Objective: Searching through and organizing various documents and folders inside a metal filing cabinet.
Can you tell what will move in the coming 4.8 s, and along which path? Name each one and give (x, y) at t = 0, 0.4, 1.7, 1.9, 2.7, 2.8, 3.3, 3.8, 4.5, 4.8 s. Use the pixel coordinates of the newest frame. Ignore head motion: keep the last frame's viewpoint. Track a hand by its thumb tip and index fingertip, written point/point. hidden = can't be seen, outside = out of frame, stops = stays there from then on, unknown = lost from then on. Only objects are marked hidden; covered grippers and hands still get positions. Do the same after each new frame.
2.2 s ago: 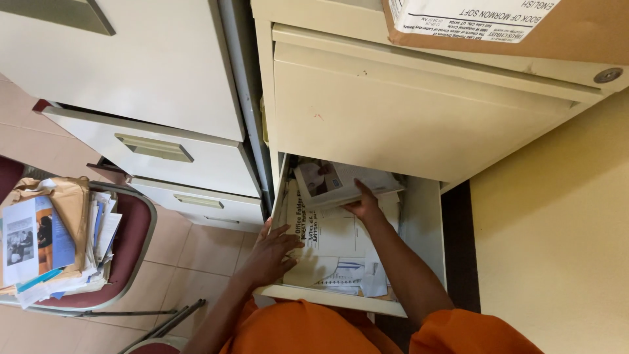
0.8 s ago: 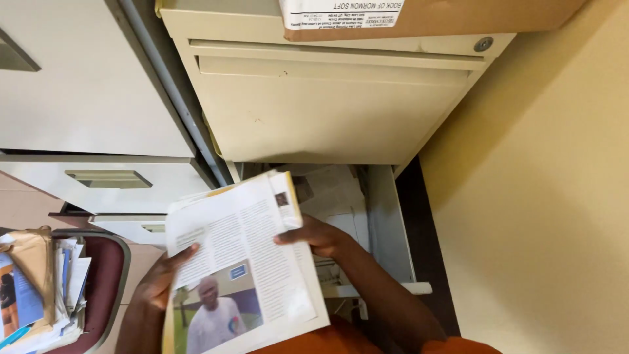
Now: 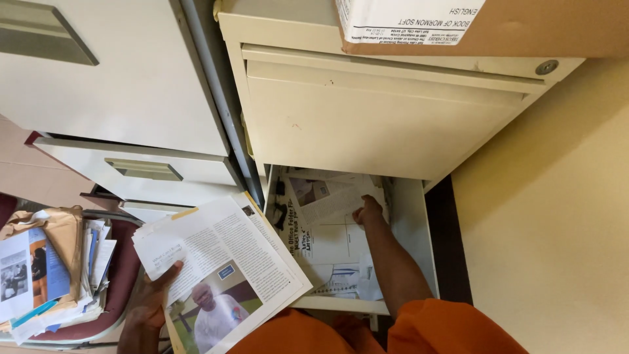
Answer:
bundle of magazines with yellow edge: (221, 270) (227, 264) (236, 259) (236, 259) (236, 263) (237, 264) (209, 269) (169, 261) (167, 238) (168, 239)
worn booklets with printed index page: hidden hidden (349, 194) (362, 201) (412, 247) (413, 243) (293, 232) (235, 259) (237, 263) (239, 264)
loose magazine page with portrait: (332, 197) (330, 192) (359, 224) (385, 242) (486, 253) (490, 254) (380, 232) (298, 222) (305, 198) (314, 149)
left hand: (181, 266)/(179, 251) (187, 257)/(188, 251) (196, 252)/(201, 246) (195, 251)/(200, 242) (197, 253)/(201, 244) (196, 253)/(202, 244) (198, 253)/(202, 242) (158, 248)/(191, 239) (196, 261)/(202, 245) (194, 260)/(200, 243)
right hand: (361, 196)/(364, 204) (340, 186)/(338, 187) (394, 204)/(388, 202) (413, 223)/(406, 221) (472, 254)/(467, 224) (475, 244)/(471, 209) (339, 191)/(327, 169) (246, 194)/(243, 190) (320, 167)/(308, 149) (365, 146)/(364, 118)

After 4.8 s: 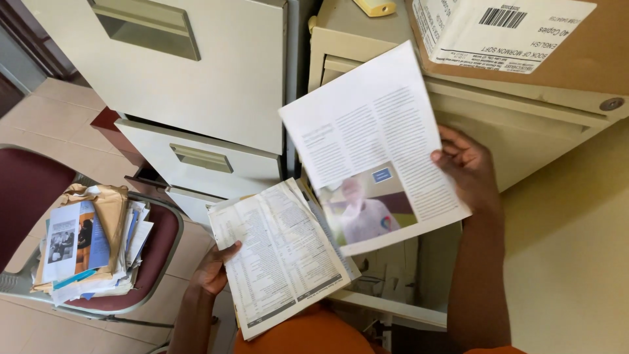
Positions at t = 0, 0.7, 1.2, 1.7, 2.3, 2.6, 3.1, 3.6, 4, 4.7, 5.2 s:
bundle of magazines with yellow edge: (218, 221) (317, 251) (309, 258) (309, 245) (307, 238) (307, 239) (306, 239) (304, 235) (307, 237) stops
worn booklets with printed index page: (279, 256) (332, 268) (321, 277) (325, 275) (327, 272) (326, 271) (326, 273) (324, 271) (325, 273) (327, 275) (330, 271)
loose magazine page with portrait: (374, 152) (262, 252) (250, 259) (254, 257) (256, 259) (254, 256) (249, 255) (248, 252) (250, 254) (253, 257) (258, 259)
thin booklet with off-white back cover: hidden (337, 226) (324, 230) (350, 248) (388, 274) (393, 257) (365, 230) (362, 238) (359, 244) (359, 250) (362, 259)
left hand: (241, 244)/(244, 231) (232, 247)/(237, 236) (220, 251)/(222, 238) (224, 250)/(226, 237) (225, 252)/(226, 242) (224, 253)/(224, 243) (223, 254)/(222, 243) (221, 251)/(219, 240) (221, 251)/(221, 242) (223, 252)/(224, 241) (226, 252)/(227, 240)
right hand: (429, 153)/(430, 127) (352, 201)/(358, 206) (332, 235)/(338, 234) (362, 219)/(356, 204) (377, 262)/(394, 245) (371, 229)/(378, 197) (366, 244)/(377, 205) (375, 234)/(372, 210) (380, 228)/(392, 200) (372, 231)/(371, 209) (349, 240)/(346, 225)

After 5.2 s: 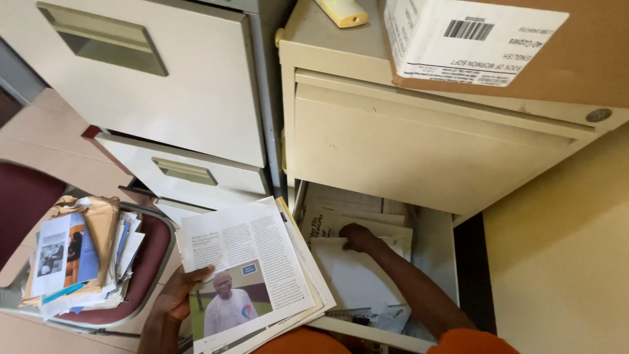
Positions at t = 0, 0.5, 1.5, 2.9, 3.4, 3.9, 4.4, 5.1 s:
bundle of magazines with yellow edge: (301, 246) (285, 231) (249, 199) (146, 239) hidden hidden hidden hidden
worn booklets with printed index page: (320, 285) (278, 331) hidden hidden hidden hidden hidden hidden
thin booklet with off-white back cover: (356, 270) (369, 232) (221, 261) (115, 267) (70, 244) (58, 253) stops
white office folder with handwriting and black label: (334, 224) (334, 224) (334, 224) (334, 224) (334, 224) (334, 224) (334, 224) (350, 256)
left hand: (211, 267)/(214, 254) (216, 268)/(222, 251) (169, 281)/(183, 263) (67, 283)/(68, 268) (62, 262)/(41, 246) (174, 267)/(161, 251) (224, 242)/(220, 213) (304, 284)/(310, 254)
right hand: (343, 250)/(340, 234) (408, 205)/(410, 196) (245, 236)/(258, 227) (136, 259)/(139, 253) (132, 253)/(142, 244) (219, 250)/(223, 248) (216, 267)/(215, 251) (384, 263)/(389, 245)

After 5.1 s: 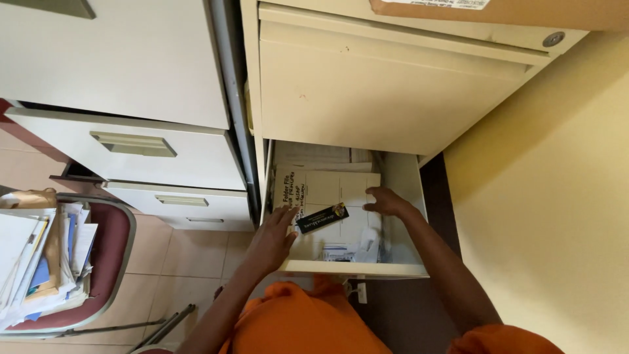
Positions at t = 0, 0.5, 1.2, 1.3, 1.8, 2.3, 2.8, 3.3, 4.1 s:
white office folder with handwriting and black label: (329, 206) (324, 211) (329, 214) (328, 215) (333, 209) (336, 192) (334, 206) (334, 212) (339, 194)
white sheet with dotted border: (339, 253) (339, 253) (339, 253) (339, 253) (339, 253) (339, 253) (339, 253) (339, 253) (313, 206)
left hand: (295, 235)/(297, 206) (278, 225)/(286, 206) (272, 225)/(280, 206) (272, 225)/(280, 207) (275, 227)/(284, 209) (275, 228)/(285, 210) (279, 229)/(288, 214) (280, 234)/(287, 220) (277, 237)/(287, 226)
right hand: (362, 207)/(365, 191) (344, 200)/(344, 171) (341, 203)/(345, 178) (342, 204)/(345, 182) (305, 245)/(283, 227) (324, 220)/(301, 205) (316, 242)/(298, 218) (319, 245)/(294, 230) (322, 220)/(305, 206)

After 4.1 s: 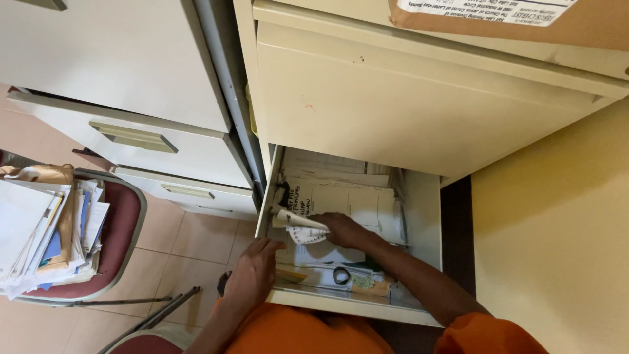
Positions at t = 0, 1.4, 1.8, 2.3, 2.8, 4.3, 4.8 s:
white office folder with handwriting and black label: (344, 213) (332, 233) stops
long strip in clear plastic wrap: hidden hidden hidden hidden hidden (242, 264) (244, 245)
white sheet with dotted border: (309, 234) (322, 281) stops
left hand: (269, 257)/(281, 247) (278, 264)/(281, 245) (273, 250)/(281, 245) (272, 250)/(282, 244) (273, 250)/(282, 242) (135, 218)/(145, 210) (109, 227)/(125, 220)
right hand: (325, 236)/(308, 219) (382, 195)/(394, 174) (382, 191)/(386, 185) (386, 176)/(399, 165) (390, 180)/(392, 173) (370, 256)/(362, 233) (371, 239)/(367, 223)

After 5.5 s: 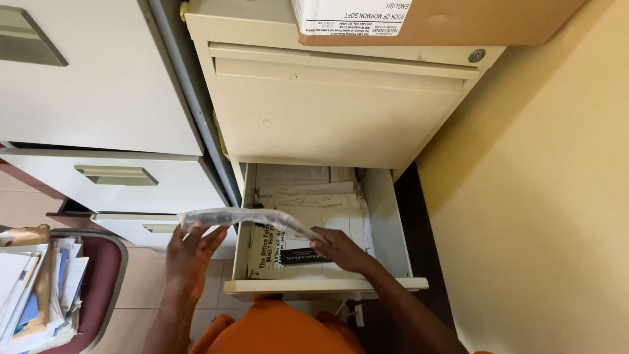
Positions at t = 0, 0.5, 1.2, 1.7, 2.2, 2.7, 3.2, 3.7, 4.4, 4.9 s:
white office folder with handwriting and black label: (310, 244) (310, 244) (310, 244) (310, 242) (309, 238) (310, 253) (306, 259) (309, 253) (311, 232) (310, 233)
long strip in clear plastic wrap: (255, 215) (333, 183) (351, 181) (344, 182) stops
left hand: (192, 222)/(200, 217) (274, 269)/(271, 242) (273, 265)/(268, 250) stops
right hand: (308, 247)/(300, 243) (343, 199)/(344, 207) (358, 199)/(361, 193) (332, 220)/(329, 204) (316, 279)/(296, 235) (323, 239)/(320, 223) (324, 256)/(324, 246) (325, 250)/(322, 240) (325, 197)/(318, 185) (300, 281)/(281, 240)

